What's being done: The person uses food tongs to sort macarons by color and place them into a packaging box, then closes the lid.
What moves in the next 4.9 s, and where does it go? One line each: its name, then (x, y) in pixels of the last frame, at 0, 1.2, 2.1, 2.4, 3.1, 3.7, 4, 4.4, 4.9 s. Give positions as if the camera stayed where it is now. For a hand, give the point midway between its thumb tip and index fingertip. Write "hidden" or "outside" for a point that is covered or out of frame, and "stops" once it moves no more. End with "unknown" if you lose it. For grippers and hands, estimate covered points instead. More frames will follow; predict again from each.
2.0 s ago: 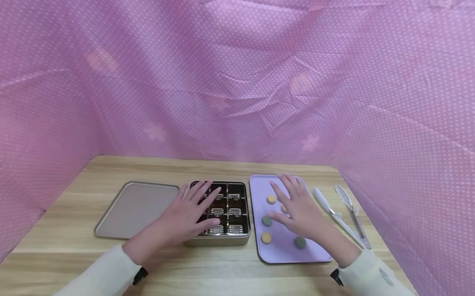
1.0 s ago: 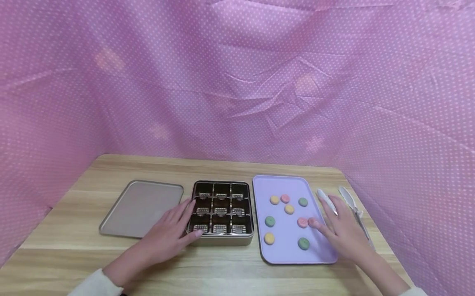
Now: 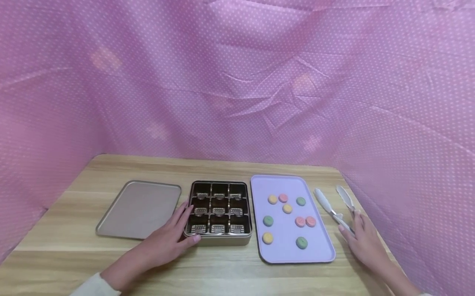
white-tipped metal food tongs: (345, 216) (347, 216) (351, 216) (351, 216) (342, 220) (336, 217) stops
right hand: (345, 217) (348, 225) (347, 222) (348, 221) (339, 222) (335, 220) stops

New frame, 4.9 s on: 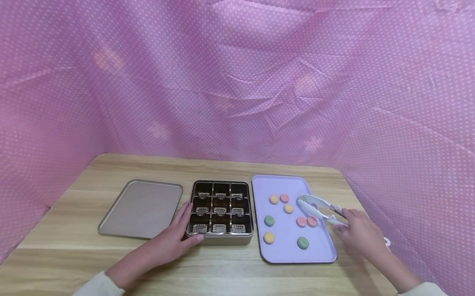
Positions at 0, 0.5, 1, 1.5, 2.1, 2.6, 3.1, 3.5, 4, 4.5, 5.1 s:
white-tipped metal food tongs: (335, 215) (326, 211) (312, 211) (294, 210) (265, 212) (248, 220) (239, 223) (240, 222) (240, 221) (243, 219) (237, 218)
green macaron: (302, 199) (294, 194) (279, 195) (259, 196) (230, 203) (210, 214) (201, 221) (201, 229) stops
right hand: (335, 218) (328, 215) (315, 214) (296, 214) (269, 215) (250, 222) (242, 224) (242, 223) (245, 222) (246, 220) (239, 217)

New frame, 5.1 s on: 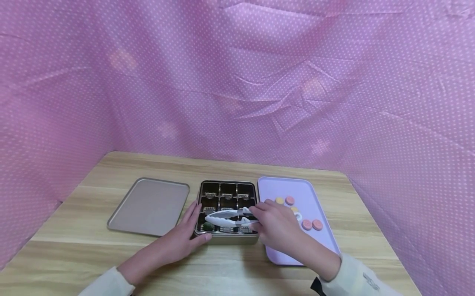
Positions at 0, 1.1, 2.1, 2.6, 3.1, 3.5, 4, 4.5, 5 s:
white-tipped metal food tongs: (243, 218) (232, 218) (229, 208) (236, 207) (243, 206) (252, 209) (282, 213) (304, 219) (309, 226)
right hand: (245, 217) (239, 224) (241, 207) (243, 212) (247, 210) (255, 212) (282, 213) (306, 221) (312, 228)

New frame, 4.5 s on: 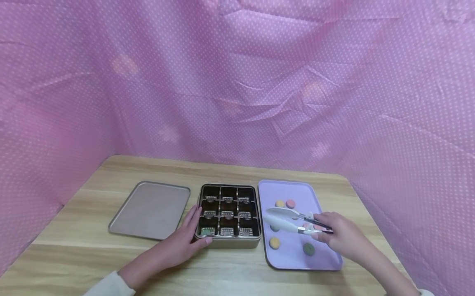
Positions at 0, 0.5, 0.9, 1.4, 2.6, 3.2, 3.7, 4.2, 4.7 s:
white-tipped metal food tongs: (305, 223) (310, 229) (311, 231) (312, 235) (305, 217) (274, 211) (256, 209) (249, 207) (249, 207)
green macaron: (275, 228) (275, 228) (275, 228) (276, 224) (268, 203) (236, 203) (218, 205) (210, 206) (209, 207)
right hand: (307, 225) (313, 231) (316, 234) (316, 236) (308, 218) (277, 211) (258, 209) (249, 207) (248, 206)

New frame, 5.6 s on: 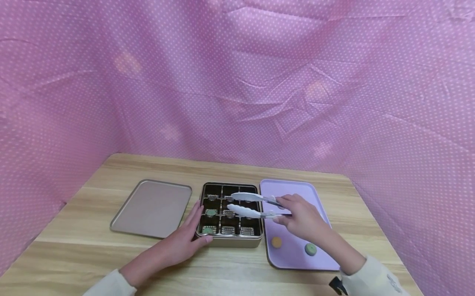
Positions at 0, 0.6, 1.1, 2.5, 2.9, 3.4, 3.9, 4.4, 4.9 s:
white-tipped metal food tongs: (270, 207) (295, 218) (318, 231) (357, 257) (358, 257) (356, 256) (353, 255) (344, 244) (329, 236)
green macaron: (311, 249) (311, 249) (311, 249) (311, 249) (311, 248) (311, 247) (306, 245) (298, 233) (284, 223)
right hand: (271, 208) (297, 218) (320, 232) (359, 259) (358, 259) (357, 259) (353, 256) (345, 245) (330, 237)

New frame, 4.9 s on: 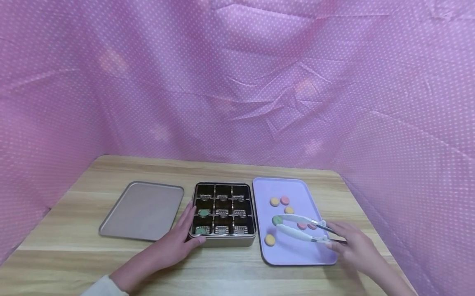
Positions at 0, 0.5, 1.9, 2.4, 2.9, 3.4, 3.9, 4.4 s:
white-tipped metal food tongs: (321, 232) (307, 223) (257, 200) (248, 196) (245, 195) (247, 195) (256, 197) (280, 206)
green macaron: (277, 220) (265, 210) (222, 193) (212, 191) (209, 191) (208, 199) stops
right hand: (322, 232) (307, 224) (258, 201) (248, 197) (246, 195) (247, 196) (257, 199) (282, 208)

